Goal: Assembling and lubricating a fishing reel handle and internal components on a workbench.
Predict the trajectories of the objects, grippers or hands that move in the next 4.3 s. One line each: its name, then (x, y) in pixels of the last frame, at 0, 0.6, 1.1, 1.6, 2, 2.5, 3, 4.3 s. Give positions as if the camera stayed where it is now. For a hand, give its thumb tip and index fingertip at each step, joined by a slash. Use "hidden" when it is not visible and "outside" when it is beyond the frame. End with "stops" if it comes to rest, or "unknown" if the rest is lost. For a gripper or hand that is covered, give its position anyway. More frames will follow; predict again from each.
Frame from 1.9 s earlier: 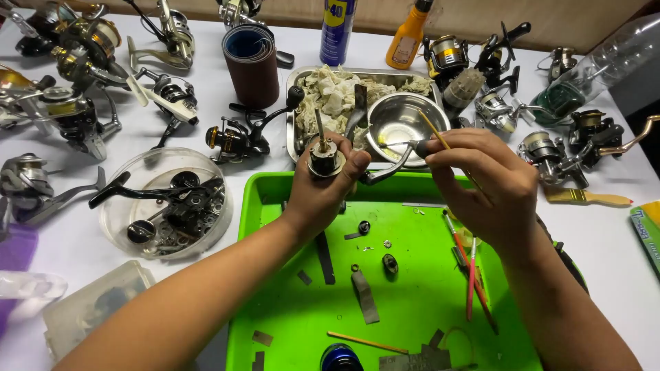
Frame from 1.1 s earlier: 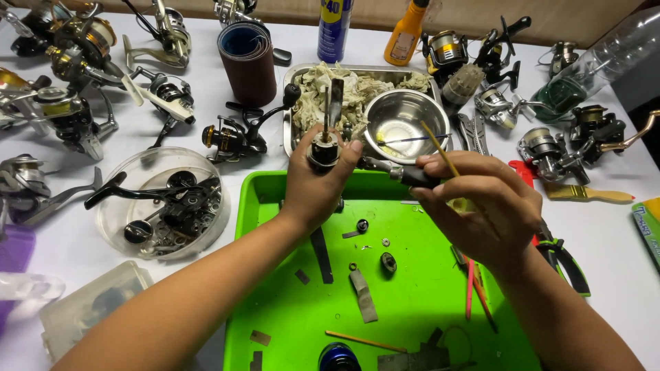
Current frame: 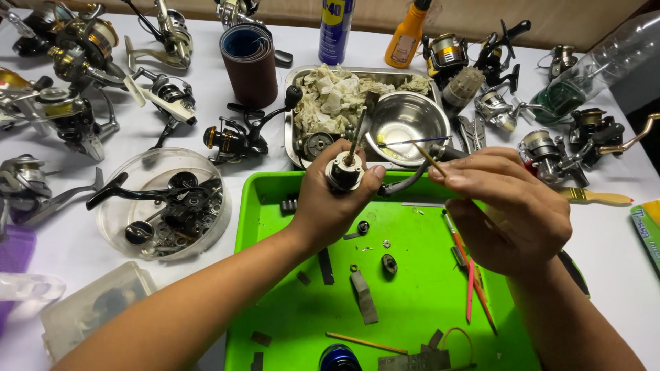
partly assembled dark fishing reel with crank handle: (344, 173) (359, 184) (358, 183) (359, 185) (358, 186) (361, 193) (358, 192) (365, 199)
thin wooden applicator stick: (441, 169) (405, 190) (406, 186) (408, 186) (421, 187) (420, 195) (418, 191) (418, 187)
left hand: (381, 173)/(363, 180) (394, 185)/(378, 190) (392, 187)/(371, 190) (394, 190)/(374, 190) (394, 190)/(376, 182) (396, 199)/(378, 190) (394, 196)/(374, 187) (398, 206)/(379, 198)
right hand: (451, 198)/(452, 182) (405, 198)/(396, 198) (410, 196)/(404, 189) (412, 190)/(407, 194) (417, 190)/(421, 193) (422, 203)/(417, 195) (426, 202)/(414, 193) (419, 181)/(410, 191)

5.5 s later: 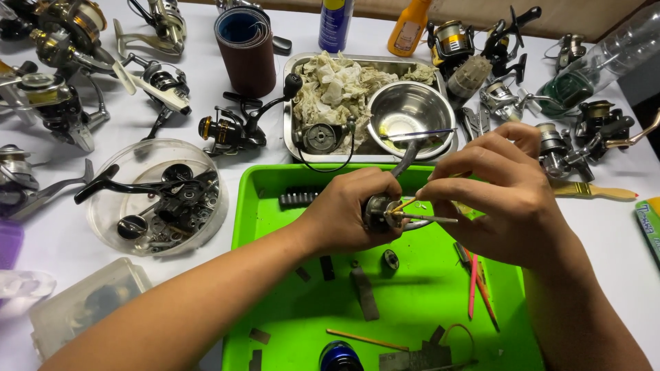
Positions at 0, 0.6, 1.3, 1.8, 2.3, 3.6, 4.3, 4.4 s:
partly assembled dark fishing reel with crank handle: (378, 212) (381, 214) (376, 207) (381, 180) (384, 187) stops
thin wooden applicator stick: (421, 197) (424, 195) (447, 170) (448, 152) (451, 160) (459, 163) (449, 167) (450, 168)
left hand: (404, 225)/(395, 203) (405, 231)/(396, 207) (412, 224)/(390, 209) (402, 192)/(398, 183) (413, 203)/(398, 190) (408, 194)/(383, 168) (405, 207)/(390, 167) (407, 211)/(394, 171)
right hand: (425, 187)/(423, 198) (426, 189)/(427, 195) (457, 175)/(452, 160) (450, 155)/(448, 153) (452, 159)/(441, 162) (462, 163)/(461, 167) (449, 172)/(442, 166) (449, 171)/(440, 168)

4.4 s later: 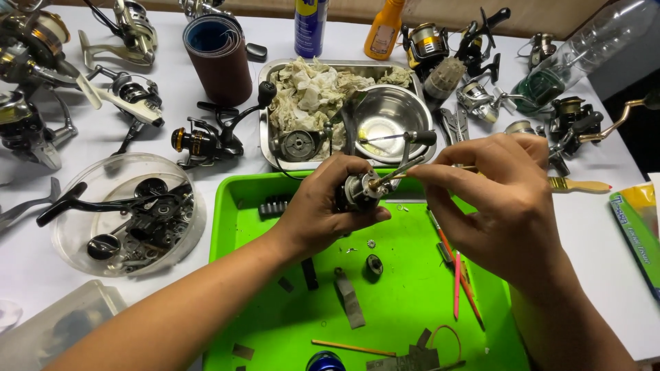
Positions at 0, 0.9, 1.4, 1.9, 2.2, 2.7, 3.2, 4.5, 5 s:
partly assembled dark fishing reel with crank handle: (357, 192) (358, 194) (353, 186) (353, 186) (354, 185) (371, 207) (375, 218) (380, 226) (380, 227)
thin wooden applicator stick: (423, 172) (421, 177) (406, 186) (404, 196) (402, 194) (451, 158) (413, 199) (418, 215) (421, 218)
left hand: (385, 216)/(371, 176) (385, 217)/(371, 177) (381, 205)/(362, 171) (378, 199)/(363, 166) (373, 199)/(361, 164) (369, 214)/(376, 183) (378, 227)/(385, 192) (386, 228)/(389, 202) (387, 228)/(390, 204)
right hand: (422, 175)/(412, 173) (418, 176)/(415, 178) (408, 187)/(396, 178) (411, 202)/(406, 194) (408, 201)/(402, 191) (455, 159)/(457, 153) (426, 197)/(412, 191) (429, 212)/(423, 208) (434, 213)/(429, 212)

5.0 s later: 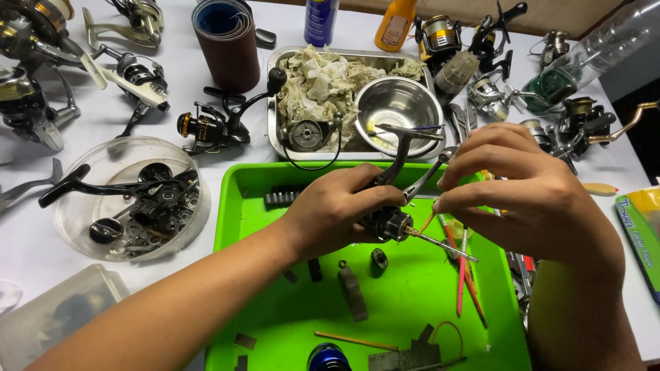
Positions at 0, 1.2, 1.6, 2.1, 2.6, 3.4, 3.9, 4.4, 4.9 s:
partly assembled dark fishing reel with crank handle: (387, 222) (386, 219) (385, 220) (383, 213) (368, 188) (365, 187) (365, 187) (362, 178) (366, 171)
thin wooden applicator stick: (432, 213) (437, 208) (433, 208) (438, 200) (439, 167) (421, 170) (421, 169) (425, 165) (427, 157)
left hand: (394, 223)/(399, 199) (395, 229)/(398, 196) (396, 228)/(397, 196) (387, 224)/(394, 190) (392, 213)/(384, 172) (390, 213)/(385, 170) (390, 214)/(384, 171) (384, 199)/(371, 164) (386, 191)/(374, 153)
right hand: (447, 209)/(440, 208) (439, 202)/(444, 204) (435, 202)/(441, 204) (443, 194)/(447, 195) (455, 160)/(450, 161) (434, 170)/(420, 168) (431, 174)/(417, 171) (435, 166)/(424, 161) (436, 168)/(426, 150)

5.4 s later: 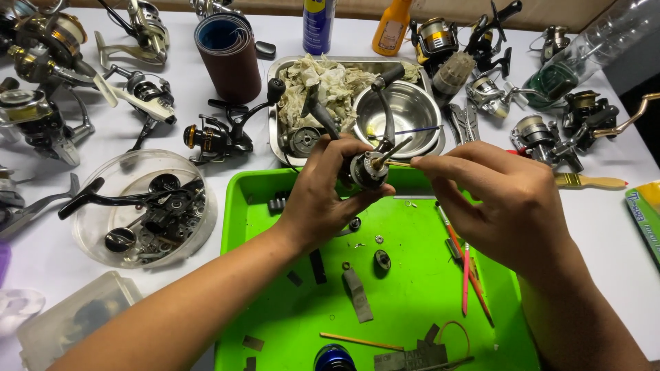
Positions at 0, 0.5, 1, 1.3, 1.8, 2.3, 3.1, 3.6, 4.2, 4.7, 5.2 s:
partly assembled dark fishing reel with crank handle: (364, 171) (362, 169) (361, 167) (362, 168) (366, 170) (363, 182) (372, 204) (368, 206) (367, 206) (364, 203) (364, 198)
thin wooden applicator stick: (415, 165) (411, 168) (409, 165) (416, 169) (431, 167) (484, 147) (420, 171) (412, 180) (409, 183) (413, 188) (415, 184)
left hand: (388, 195)/(367, 148) (388, 195)/(362, 148) (386, 193)/(360, 147) (386, 193)/(362, 148) (387, 195)/(370, 148) (375, 200)/(384, 159) (366, 216)/(379, 206) (360, 213)/(385, 207) (355, 217)/(387, 211) (354, 214)/(386, 205) (351, 210)/(382, 200)
right hand: (430, 173)/(419, 165) (425, 177)/(415, 166) (426, 175)/(413, 163) (432, 177)/(420, 170) (443, 174)/(434, 165) (494, 151)/(484, 144) (434, 173)/(421, 161) (430, 176)/(410, 175) (422, 180)/(405, 179) (433, 185)/(419, 183) (430, 181)/(412, 182)

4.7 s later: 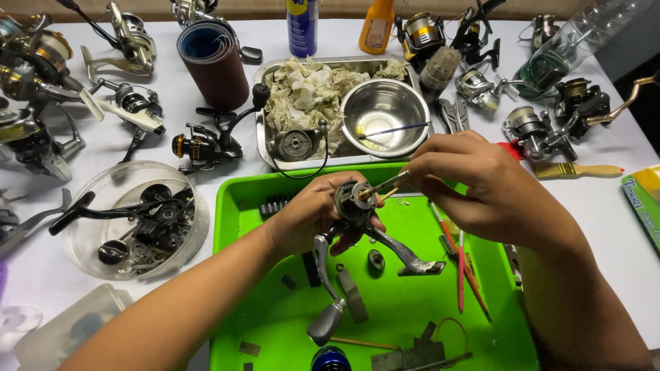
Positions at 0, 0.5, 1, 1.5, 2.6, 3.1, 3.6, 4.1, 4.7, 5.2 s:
partly assembled dark fishing reel with crank handle: (353, 204) (352, 199) (352, 180) (355, 182) (359, 182) (361, 183) (357, 179) stops
thin wooden applicator stick: (399, 188) (400, 183) (403, 153) (400, 144) (398, 151) (403, 153) (404, 154) (412, 151) stops
left hand: (342, 216)/(374, 205) (339, 212)/(371, 200) (342, 191)/(365, 178) (349, 191)/(369, 177) (353, 192)/(371, 178) (355, 193)/(374, 178) (362, 188)/(364, 170) (370, 201)/(355, 164) (370, 204)/(349, 160) (368, 203)/(349, 161)
right hand: (419, 183)/(404, 182) (415, 180)/(396, 182) (413, 162)/(401, 145) (411, 151)/(402, 140) (411, 155)/(398, 147) (416, 157)/(407, 154) (415, 155)/(407, 152) (419, 157)/(417, 148) (422, 158)/(416, 148) (417, 157)/(418, 150)

